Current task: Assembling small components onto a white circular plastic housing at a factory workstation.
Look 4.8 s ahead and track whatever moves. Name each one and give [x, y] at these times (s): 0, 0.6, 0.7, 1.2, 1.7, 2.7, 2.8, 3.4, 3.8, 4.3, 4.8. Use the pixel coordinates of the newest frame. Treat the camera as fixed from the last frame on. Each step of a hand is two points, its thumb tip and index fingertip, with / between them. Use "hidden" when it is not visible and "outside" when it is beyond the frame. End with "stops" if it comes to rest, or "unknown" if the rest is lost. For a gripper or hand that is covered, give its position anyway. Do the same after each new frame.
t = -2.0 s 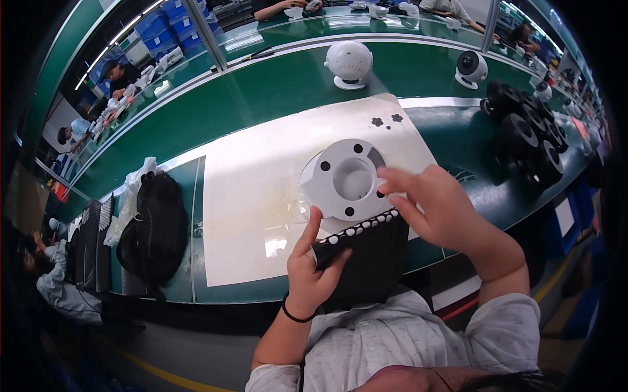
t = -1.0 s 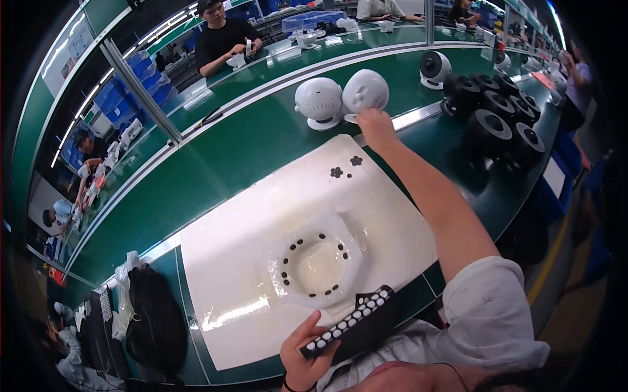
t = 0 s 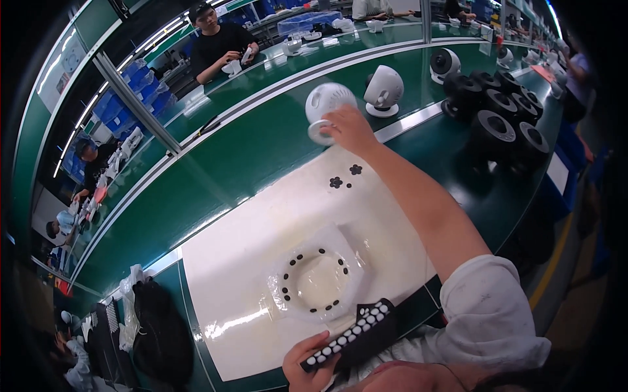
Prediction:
white round fan with circular base: [329, 111] [303, 288] [307, 275] [304, 285] stops
black sheet of adhesive pads: [355, 337] [349, 342] [348, 340] [336, 349] [337, 343] [332, 341] [333, 342] [334, 345] stops
left hand: [334, 354]/[317, 336] [325, 346]/[314, 338] [325, 344]/[314, 337] [309, 351]/[299, 341] [310, 345]/[301, 338] [300, 345]/[287, 335] stops
right hand: [323, 130]/[325, 119] [312, 268]/[302, 250] [319, 253]/[306, 239] [365, 343]/[338, 324] [354, 317]/[350, 304] [348, 320]/[339, 320] [349, 321]/[337, 322] [349, 328]/[321, 334] [350, 323]/[315, 332] [344, 332]/[319, 335] [336, 337]/[307, 348]

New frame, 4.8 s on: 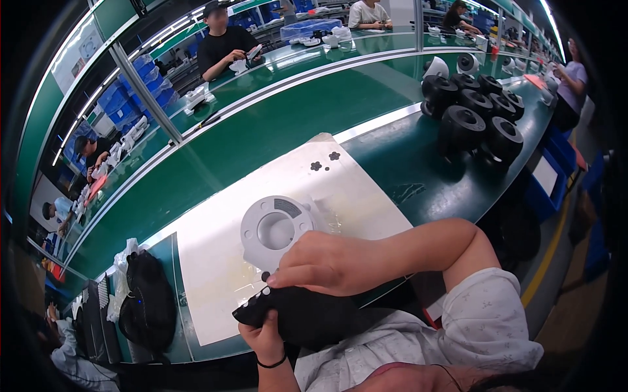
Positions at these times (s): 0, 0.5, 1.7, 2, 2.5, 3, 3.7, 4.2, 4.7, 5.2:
black sheet of adhesive pads: [304, 314] [304, 315] [322, 297] [341, 293] [343, 290] [344, 290] [340, 298] stops
small round black pad: hidden hidden hidden [284, 139] [272, 147] [272, 173] [272, 195] [272, 209] stops
small round black pad: hidden hidden hidden [276, 166] [267, 177] [262, 209] [256, 232] [259, 238] stops
small round black pad: hidden hidden hidden [291, 200] [283, 206] hidden hidden [311, 249] [311, 251] [305, 254]
left hand: [273, 310]/[262, 299] [274, 311]/[263, 299] [300, 301]/[282, 282] [321, 295]/[314, 286] [324, 296]/[315, 285] [326, 297]/[316, 286] [324, 295]/[313, 285] [322, 293]/[312, 284] [322, 291]/[314, 284] [319, 290]/[309, 287]
right hand: [302, 285]/[270, 277] [304, 288]/[274, 287] [318, 222]/[293, 198] [300, 195]/[284, 142] [289, 202]/[271, 151] [290, 216]/[260, 187] [295, 252]/[270, 242] [315, 256]/[315, 248] [327, 271]/[320, 253] [329, 265]/[304, 247]

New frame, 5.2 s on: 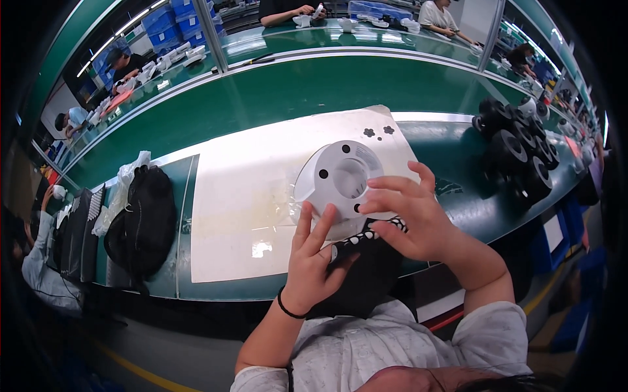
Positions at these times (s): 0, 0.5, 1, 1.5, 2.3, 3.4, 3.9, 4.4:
white round fan with circular base: [342, 180] [342, 178] [345, 175] [429, 112] [388, 63] hidden hidden hidden
black sheet of adhesive pads: [365, 269] [361, 270] [369, 262] [376, 295] [328, 263] [324, 254] [317, 251] [310, 235]
left hand: [350, 253]/[341, 246] [349, 252]/[344, 241] [349, 255]/[346, 244] [351, 296]/[365, 282] [302, 239]/[309, 231] [317, 227]/[319, 219] [315, 215]/[318, 204] [288, 181]/[290, 174]
right hand: [379, 227]/[367, 199] [378, 247]/[370, 231] [393, 192]/[387, 166] [365, 178]/[356, 181] [374, 111]/[380, 109] [389, 181]/[391, 156] [365, 320]/[370, 317] [332, 297]/[328, 295]

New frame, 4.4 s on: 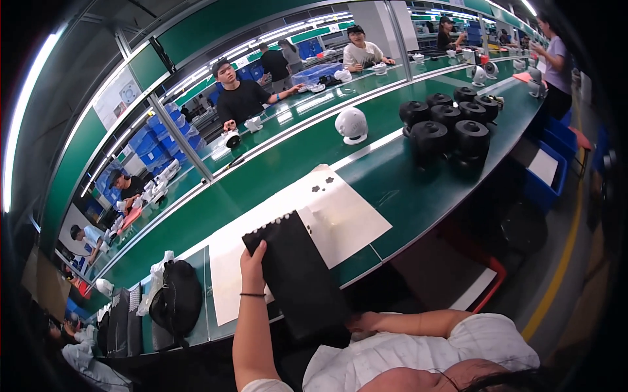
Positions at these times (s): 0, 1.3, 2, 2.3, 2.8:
black sheet of adhesive pads: [297, 276] [305, 266] stops
left hand: [263, 241]/[266, 238] [279, 318]/[281, 311] [299, 343]/[302, 337] [315, 365]/[319, 363] [334, 326]/[335, 308]
right hand: [346, 327]/[344, 327] [381, 273]/[382, 264] [375, 299]/[381, 301] [389, 336]/[401, 334] [344, 298]/[341, 285]

